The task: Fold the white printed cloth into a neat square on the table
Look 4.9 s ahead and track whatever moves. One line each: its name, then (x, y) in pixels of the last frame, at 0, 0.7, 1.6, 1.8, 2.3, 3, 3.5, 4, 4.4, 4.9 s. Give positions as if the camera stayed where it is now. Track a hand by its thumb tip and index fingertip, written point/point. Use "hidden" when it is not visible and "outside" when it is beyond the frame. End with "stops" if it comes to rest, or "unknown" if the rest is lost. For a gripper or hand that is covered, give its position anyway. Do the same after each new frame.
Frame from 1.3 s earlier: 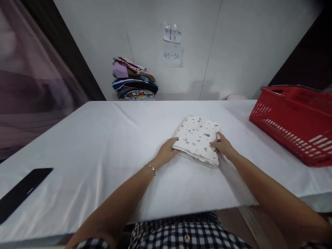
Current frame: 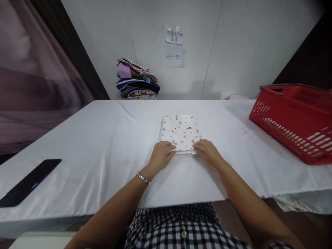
right hand: (196, 148)/(192, 149) (198, 153)/(193, 151) (198, 154)/(194, 149) (200, 151)/(194, 148) (201, 150)/(196, 146) (201, 150)/(195, 149) (203, 154)/(196, 149) (204, 149)/(198, 146) (204, 151)/(197, 149) (203, 154)/(197, 149)

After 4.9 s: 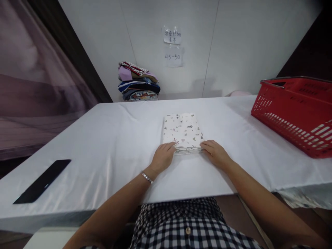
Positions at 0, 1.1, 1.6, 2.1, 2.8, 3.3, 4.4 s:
left hand: (172, 152)/(175, 152) (167, 153)/(171, 145) (163, 154)/(170, 149) (163, 154)/(164, 147) (161, 155)/(170, 145) (170, 153)/(170, 142) (179, 142)/(177, 134)
right hand: (204, 150)/(198, 146) (205, 150)/(198, 145) (207, 149)/(198, 145) (208, 150)/(200, 146) (206, 150)/(198, 148) (204, 150)/(197, 144) (180, 129)/(186, 123)

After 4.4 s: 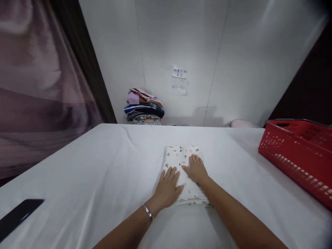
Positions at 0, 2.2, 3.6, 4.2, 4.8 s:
white printed cloth: (185, 173) (178, 165) (180, 172) stops
left hand: (183, 187)/(181, 174) (164, 180)/(165, 176) (150, 186)/(147, 185) (150, 182)/(151, 188) (149, 183)/(151, 187)
right hand: (184, 167)/(191, 158) (199, 169)/(203, 163) (155, 180)/(153, 181) (155, 182)/(154, 186) (155, 181)/(154, 185)

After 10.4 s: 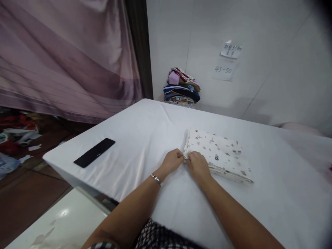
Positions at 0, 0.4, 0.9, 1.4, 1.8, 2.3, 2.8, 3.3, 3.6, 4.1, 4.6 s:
left hand: (181, 158)/(182, 158) (186, 155)/(183, 155) (184, 158)/(194, 156) (193, 159)/(195, 160) (193, 157)/(194, 160) (195, 158)/(194, 160) (193, 158)/(197, 160) (197, 159)/(198, 160) stops
right hand: (188, 158)/(187, 159) (189, 161)/(186, 158) (221, 169)/(216, 164) (219, 166)/(213, 164) (217, 166)/(212, 164) (218, 165)/(212, 164) (218, 166)/(212, 164) (217, 165)/(211, 162) (216, 164)/(211, 163) (217, 166)/(212, 162) (217, 168)/(212, 163)

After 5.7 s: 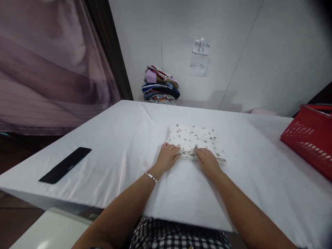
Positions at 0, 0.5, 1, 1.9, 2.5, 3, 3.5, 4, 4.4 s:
left hand: (179, 154)/(181, 151) (177, 154)/(180, 155) (176, 152)/(179, 153) (176, 153)/(179, 152) (176, 153)/(179, 153) (176, 154)/(178, 154) (181, 146)/(180, 137) (170, 143)/(168, 137) (170, 146)/(168, 138)
right hand: (199, 155)/(193, 151) (200, 157)/(193, 154) (197, 158)/(191, 155) (221, 160)/(222, 151) (224, 161)/(222, 155) (224, 161)/(220, 155) (201, 144)/(204, 138) (191, 134)/(188, 131) (174, 126)/(170, 127)

